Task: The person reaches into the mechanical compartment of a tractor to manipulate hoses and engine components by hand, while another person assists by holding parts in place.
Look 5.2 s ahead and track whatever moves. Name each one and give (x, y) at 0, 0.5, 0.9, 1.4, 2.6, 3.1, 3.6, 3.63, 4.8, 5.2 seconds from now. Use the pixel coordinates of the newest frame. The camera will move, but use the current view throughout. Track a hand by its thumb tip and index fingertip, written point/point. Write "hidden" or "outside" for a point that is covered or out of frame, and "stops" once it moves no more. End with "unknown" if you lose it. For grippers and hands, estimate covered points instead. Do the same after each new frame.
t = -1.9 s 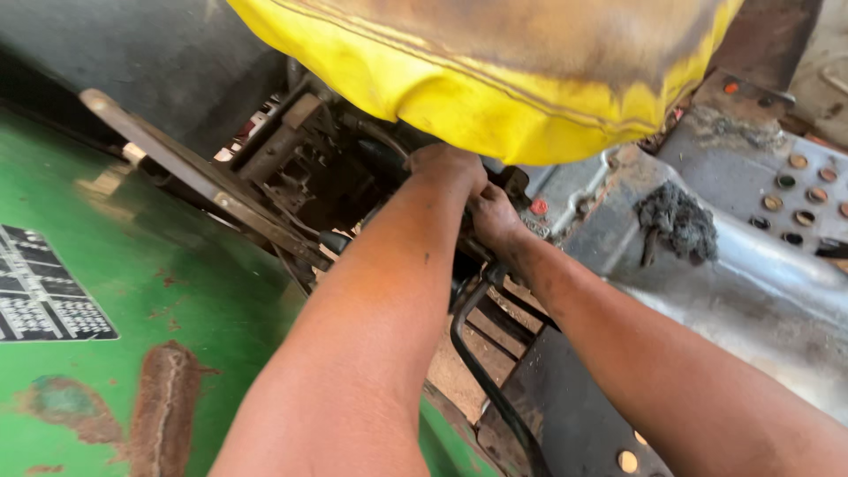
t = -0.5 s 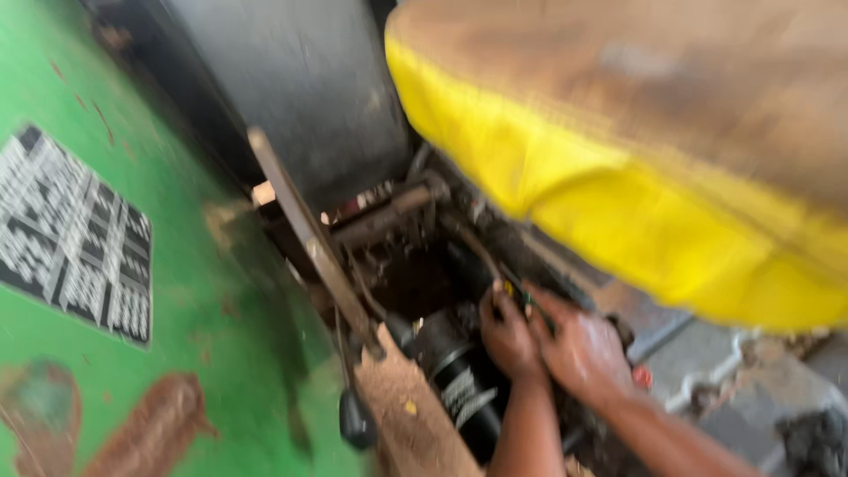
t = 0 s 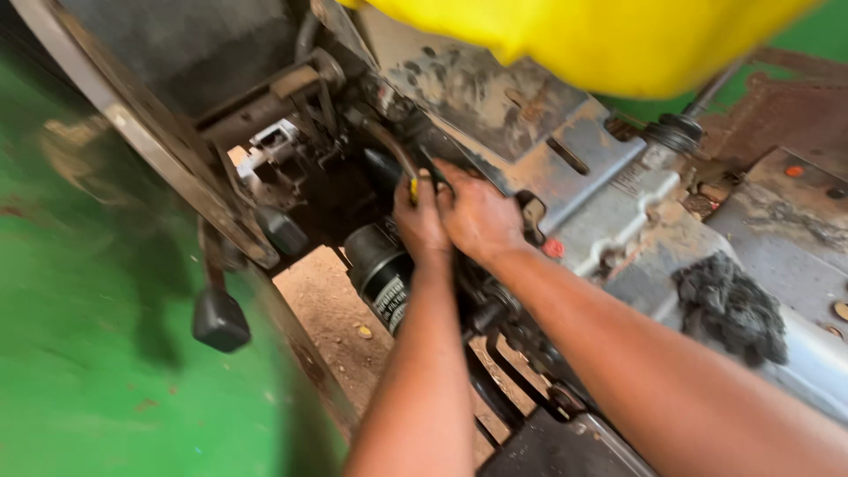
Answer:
left hand: (423, 170)/(418, 169) (421, 178)/(431, 179) (421, 173)/(434, 173) (422, 174)/(436, 162) (419, 172)/(427, 171) (426, 178)/(409, 194) unknown
right hand: (443, 191)/(441, 160) (439, 184)/(429, 157) (441, 181)/(440, 151) (443, 181)/(444, 168) (434, 173)/(429, 154) (453, 230)/(451, 208) (493, 266)/(488, 226) (496, 269)/(488, 227) (565, 313)/(536, 262) (494, 281)/(503, 255)

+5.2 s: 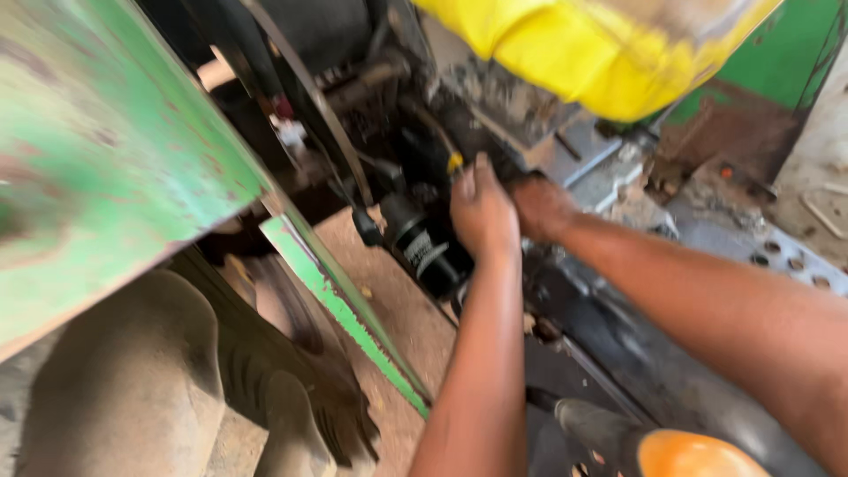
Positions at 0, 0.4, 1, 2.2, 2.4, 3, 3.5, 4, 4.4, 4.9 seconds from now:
green-handled screwdriver: hidden hidden hidden (422, 107) (438, 123) (467, 142) (473, 138) (472, 144) (472, 148) hidden
left hand: (480, 157)/(483, 158) (507, 153)/(475, 157) (530, 153)/(495, 175) (418, 97)/(453, 74) (427, 100)/(447, 85) (461, 146)/(448, 128) (471, 142)/(487, 112) (473, 123)/(486, 107) (468, 130)/(474, 116) (497, 120)/(496, 105)
right hand: (510, 221)/(516, 208) (521, 214)/(518, 187) (532, 215)/(534, 198) (420, 107)/(425, 94) (446, 133)/(445, 124) (464, 151)/(469, 143) (470, 149)/(479, 138) (473, 158)/(482, 147) (470, 161)/(477, 143) (456, 144)/(462, 132)

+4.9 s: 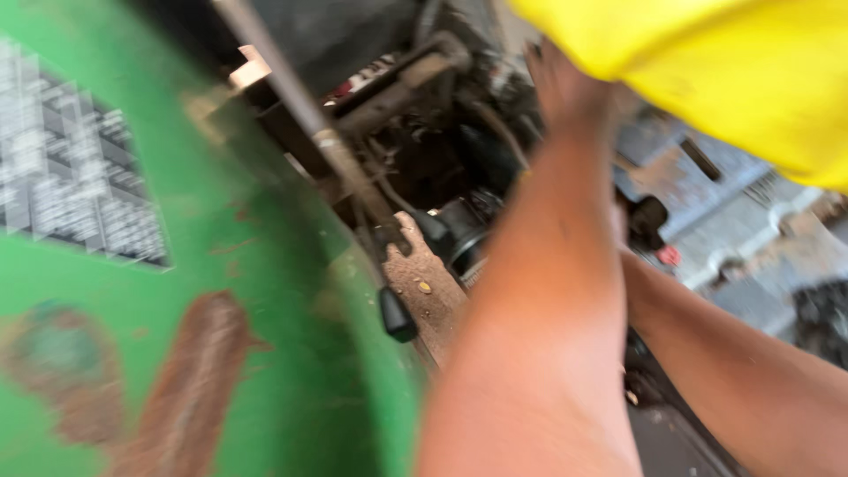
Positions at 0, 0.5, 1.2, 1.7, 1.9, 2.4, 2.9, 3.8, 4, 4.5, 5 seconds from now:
green-handled screwdriver: hidden hidden (538, 192) (452, 191) (448, 198) (476, 207) (476, 208) hidden hidden (487, 192) (487, 198)
left hand: (593, 152)/(590, 129) (602, 118)/(572, 97) (485, 206)/(481, 211) (498, 200)/(445, 198) (474, 203)/(448, 197) (461, 209)/(474, 202) (483, 211)/(473, 206) (500, 190)/(476, 187) (502, 194)/(488, 199) (496, 204)/(483, 197) (499, 205)/(482, 193)
right hand: (531, 189)/(540, 169) (535, 190)/(544, 164) (527, 192)/(533, 171) (446, 207)/(449, 184) (442, 210)/(453, 189) (481, 228)/(467, 179) (497, 218)/(489, 157) (511, 203)/(520, 140) (510, 210)/(513, 146) (506, 181)/(521, 154) (507, 182)/(521, 156)

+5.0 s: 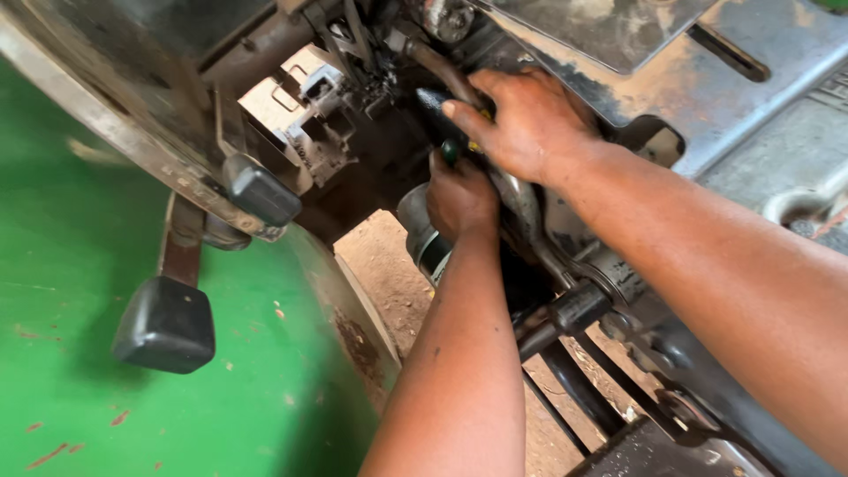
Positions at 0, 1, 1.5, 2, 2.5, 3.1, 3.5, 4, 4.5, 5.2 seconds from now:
green-handled screwdriver: (450, 152) (459, 174) (400, 187) (395, 199) (407, 184) (397, 168) (398, 156) (407, 146) (419, 147) (446, 147)
left hand: (464, 158)/(445, 149) (472, 170)/(458, 167) (410, 165)/(428, 202) (397, 173)/(415, 195) (415, 170)/(434, 199) (409, 153)/(414, 182) (417, 141)/(409, 167) (429, 143)/(410, 163) (436, 141)/(421, 166) (458, 146)/(447, 157)
right hand: (448, 115)/(469, 81) (452, 108)/(480, 85) (451, 117)/(474, 100) (450, 119)/(472, 110) (449, 125)/(473, 111) (451, 122)/(470, 118) (455, 120)/(478, 100) (450, 115)/(472, 102) (457, 117)/(482, 97) (439, 122)/(465, 59)

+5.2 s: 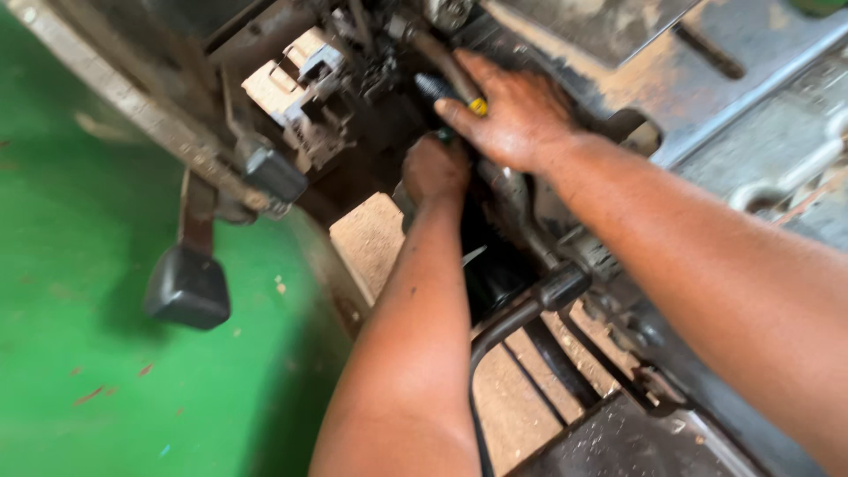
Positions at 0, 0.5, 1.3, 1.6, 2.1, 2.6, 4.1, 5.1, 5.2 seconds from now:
green-handled screwdriver: (444, 136) (439, 124) (449, 130) (442, 138) (446, 131) (447, 133) hidden (435, 88) (423, 95)
left hand: (455, 135)/(445, 145) (454, 123)/(440, 144) (456, 125)/(449, 137) (460, 123)/(451, 137) (456, 115)/(452, 132) (452, 118)/(453, 136) (438, 63)/(436, 79) (449, 90)/(432, 104) (440, 93)/(427, 113)
right hand: (437, 111)/(462, 51) (441, 108)/(460, 53) (453, 95)/(469, 43) (449, 91)/(467, 37) (450, 94)/(462, 42) (450, 93)/(463, 42) (451, 93)/(476, 96) (446, 84)/(471, 50) (449, 85)/(471, 50)

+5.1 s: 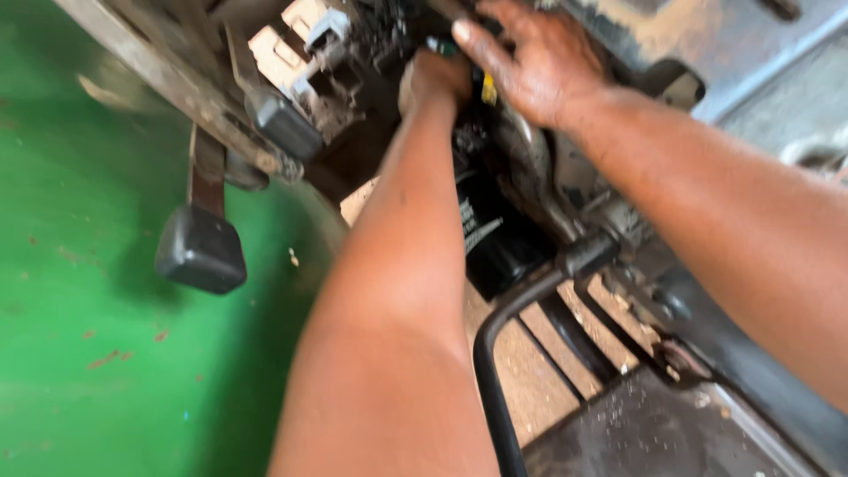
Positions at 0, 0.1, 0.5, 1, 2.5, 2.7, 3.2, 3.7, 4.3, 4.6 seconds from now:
green-handled screwdriver: (447, 50) (434, 58) (426, 69) (443, 96) hidden (440, 99) (414, 85) (424, 103) (415, 100) (430, 102)
left hand: (462, 52)/(443, 69) (452, 56)/(437, 79) (445, 63)/(438, 88) (454, 85)/(455, 101) (486, 139)/(466, 128) (456, 87)/(451, 120) (435, 77)/(427, 110) (440, 95)/(426, 122) (436, 100)/(428, 123) (444, 99)/(426, 120)
right hand: (463, 36)/(489, 2) (466, 37)/(489, 1) (467, 36)/outside (464, 40)/(489, 2) (462, 47)/(487, 36) (470, 52)/(494, 45) (462, 49)/(488, 36) (460, 51)/(487, 39) (459, 57)/(484, 43) (456, 56)/(480, 44)

